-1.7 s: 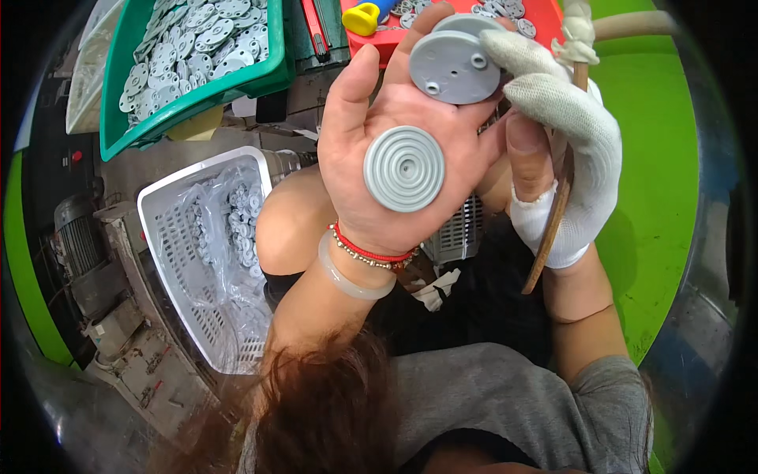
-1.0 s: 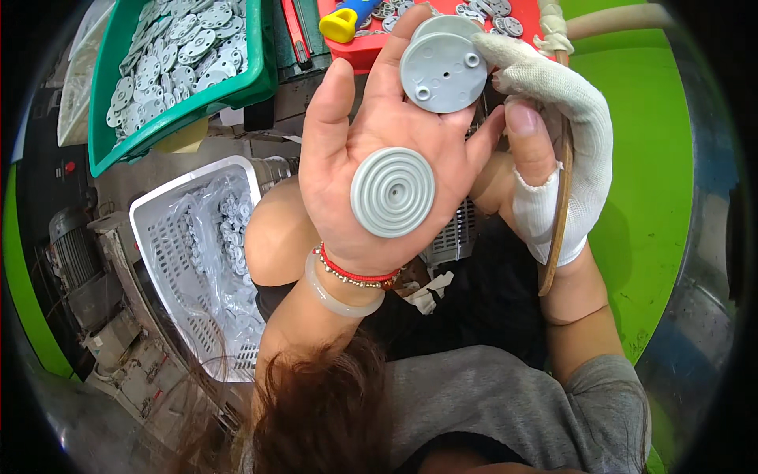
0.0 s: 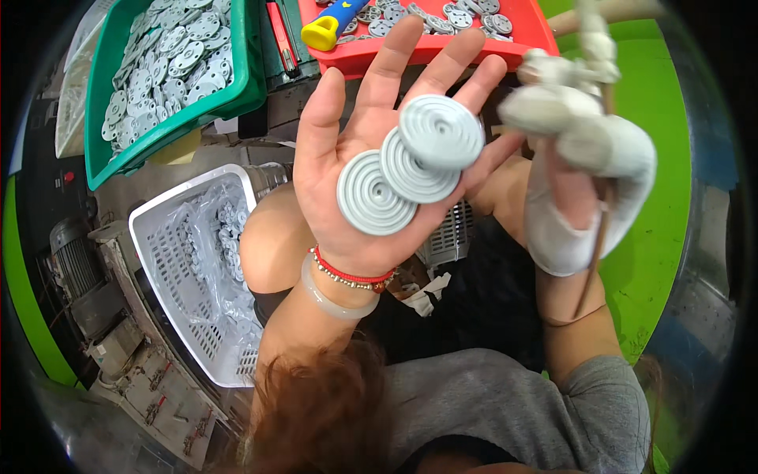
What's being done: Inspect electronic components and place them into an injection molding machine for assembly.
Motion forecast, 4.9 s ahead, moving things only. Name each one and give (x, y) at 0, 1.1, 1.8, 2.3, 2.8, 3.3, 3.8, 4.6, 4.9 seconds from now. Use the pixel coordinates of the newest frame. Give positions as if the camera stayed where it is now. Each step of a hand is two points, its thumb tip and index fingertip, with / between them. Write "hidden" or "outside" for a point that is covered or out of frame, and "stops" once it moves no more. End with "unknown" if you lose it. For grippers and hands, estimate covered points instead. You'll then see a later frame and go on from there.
wooden stick with cloth-wrapped tip: (608, 136) (525, 243) (505, 272) (489, 270) (481, 268) (463, 272) (481, 275) (474, 258) (466, 270)
clear plastic bag of large grey discs: (227, 315) (227, 315) (255, 340) (258, 319) (265, 322) (269, 321) (273, 313) (274, 303) (268, 315)
right hand: (551, 142)/(559, 133) (499, 228)/(484, 206) (488, 264)/(478, 248) (474, 264)/(466, 248) (467, 261)/(457, 251) (449, 265)/(440, 254) (467, 265)/(452, 249) (459, 251)/(447, 236) (454, 259)/(438, 247)

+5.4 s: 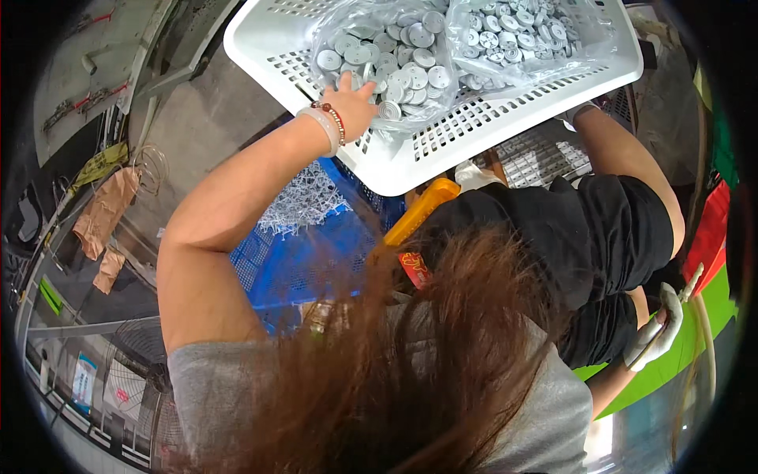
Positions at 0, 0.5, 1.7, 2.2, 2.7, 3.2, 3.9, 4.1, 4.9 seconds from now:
clear plastic bag of large grey discs: (384, 65) (382, 53) (380, 62) (379, 60) (369, 56) (381, 48) (376, 71) (393, 66) (374, 59)
left hand: (357, 117)/(371, 111) (414, 119)/(427, 110) (368, 68)/(374, 59) (365, 53)/(366, 39) (428, 103)/(423, 92) (448, 97)/(434, 80) (273, 33)/(275, 21) (378, 52)/(375, 33) (444, 42)/(439, 41)
right hand: (669, 306)/(670, 295) (664, 306)/(667, 291) (660, 311)/(664, 296) (661, 307)/(663, 295) (664, 310)/(666, 295) (664, 313)/(666, 301) (662, 321)/(665, 307) (661, 315)/(664, 303) (661, 312)/(666, 299)

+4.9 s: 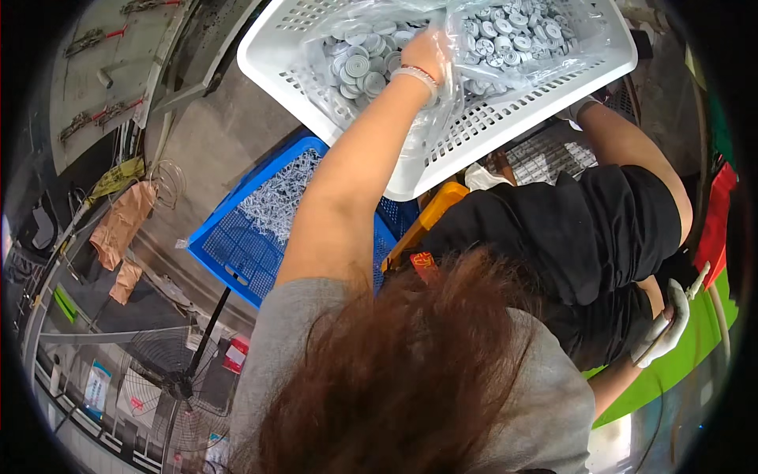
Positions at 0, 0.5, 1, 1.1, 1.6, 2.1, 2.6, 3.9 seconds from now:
wooden stick with cloth-wrapped tip: (678, 314) (673, 305) (671, 307) (658, 288) (674, 319) (688, 337) (644, 358) (645, 341)
single grey plastic disc: hidden hidden (495, 108) (558, 210) (639, 285) (642, 264) (646, 263) (648, 243)
left hand: (445, 49)/(441, 48) (378, 44)/(369, 47) (453, 118)/(468, 100) (507, 201)/(544, 196) (583, 281)/(626, 243) (626, 263)/(623, 242) (626, 267)/(627, 244) (628, 251)/(626, 222)
right hand: (675, 303)/(678, 289) (669, 298)/(672, 282) (661, 302)/(661, 286) (649, 294)/(642, 262) (653, 300)/(662, 283) (673, 402)/(681, 316) (632, 398)/(619, 365) (633, 383)/(628, 351)

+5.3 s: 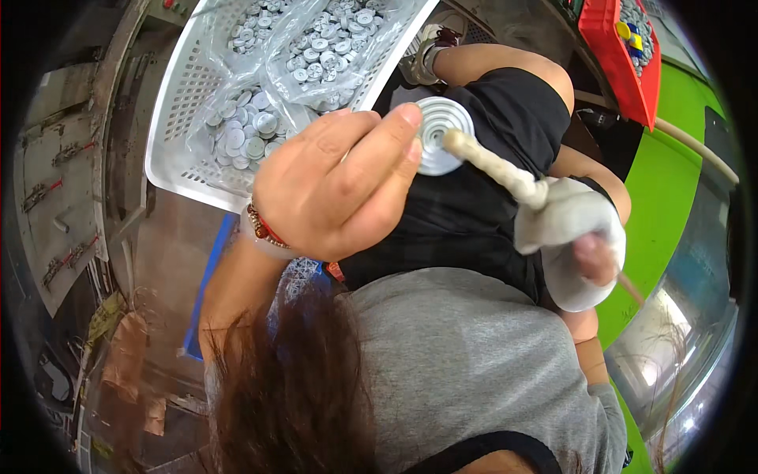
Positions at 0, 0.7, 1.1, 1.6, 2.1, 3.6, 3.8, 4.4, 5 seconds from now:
wooden stick with cloth-wrapped tip: (539, 201) (585, 176) (546, 191) (538, 168) (545, 147) (523, 154) (515, 156) (526, 156) (542, 145)
single grey plastic disc: (437, 135) (449, 125) (449, 129) (254, 150) hidden hidden hidden hidden hidden
left hand: (396, 143)/(401, 148) (407, 152)/(411, 146) (411, 152)/(410, 153) (272, 161)/(268, 156) (240, 113)/(236, 114) (279, 163)/(276, 136) (285, 147)/(276, 124) (285, 143)/(290, 122) (272, 139)/(320, 89)
right hand: (585, 241)/(539, 243) (641, 210)/(595, 203) (613, 225)/(554, 224) (570, 177)/(543, 179) (568, 146)/(554, 155) (555, 143)/(523, 151) (551, 145)/(516, 159) (555, 146)/(530, 151) (537, 157)/(518, 126)

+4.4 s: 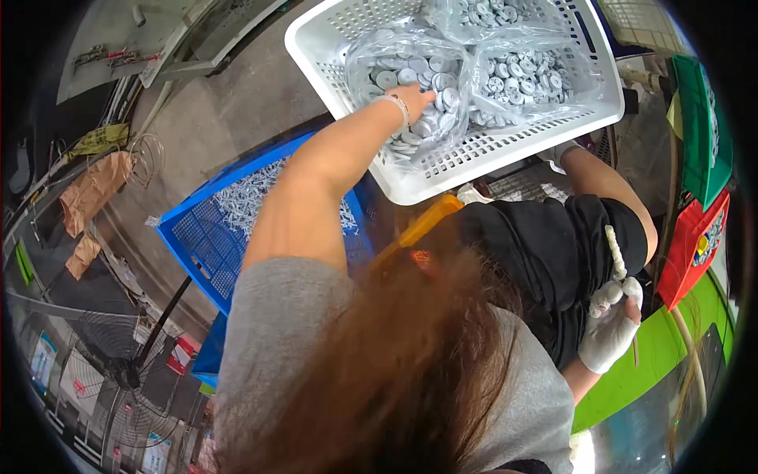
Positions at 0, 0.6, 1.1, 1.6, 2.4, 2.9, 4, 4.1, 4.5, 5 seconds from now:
wooden stick with cloth-wrapped tip: (624, 287) (644, 291) (643, 314) (661, 353) (633, 361) (663, 366) (661, 329) (656, 336) (654, 338) (656, 329)
stack of grey plastic discs: hidden (565, 187) (623, 277) (635, 297) (643, 305) (642, 306) (623, 312) (620, 313) (617, 308) (618, 303)
left hand: (412, 114)/(430, 100) (546, 152)/(579, 148) (646, 212)/(652, 252) (665, 261)/(671, 275) (661, 315)/(684, 241) (667, 308)/(682, 241) (656, 311)/(663, 269) (657, 310)/(658, 271) (654, 288)/(656, 269) (655, 252)/(646, 264)
right hand: (641, 293)/(629, 287) (641, 297)/(638, 270) (608, 313)/(632, 319) (646, 389)/(634, 350) (639, 415)/(623, 371) (634, 396)/(643, 361) (636, 318)/(658, 313) (653, 319)/(659, 304) (655, 317)/(656, 298) (645, 318)/(655, 301)

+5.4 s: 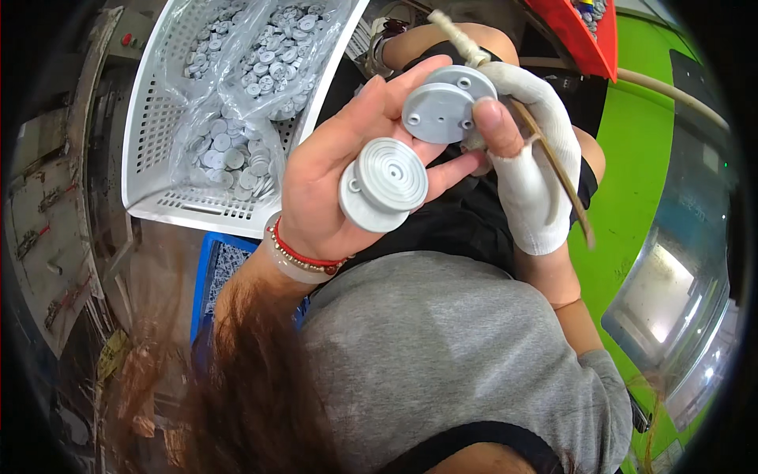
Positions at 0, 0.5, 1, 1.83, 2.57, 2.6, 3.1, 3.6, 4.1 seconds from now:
wooden stick with cloth-wrapped tip: (527, 118) (488, 123) (509, 125) (516, 200) (492, 135) (495, 133) (479, 134) (530, 207) (536, 186)
stack of grey plastic discs: (412, 149) (403, 149) (414, 146) (373, 127) (396, 109) (400, 109) (397, 113) (384, 116) (297, 146)
left hand: (351, 71)/(445, 67) (370, 70)/(445, 60) (383, 82)/(439, 70) (320, 88)/(369, 54) (336, 90)/(396, 53) (341, 90)/(397, 56) (351, 85)/(415, 63) (302, 61)/(394, 33) (260, 126)/(286, 117)
right hand: (472, 122)/(476, 78) (431, 182)/(449, 104) (464, 117)/(471, 92) (579, 283)/(510, 231) (427, 167)/(461, 122) (432, 157)/(464, 117) (450, 144)/(457, 118) (607, 258)/(552, 211) (591, 216)/(544, 184)

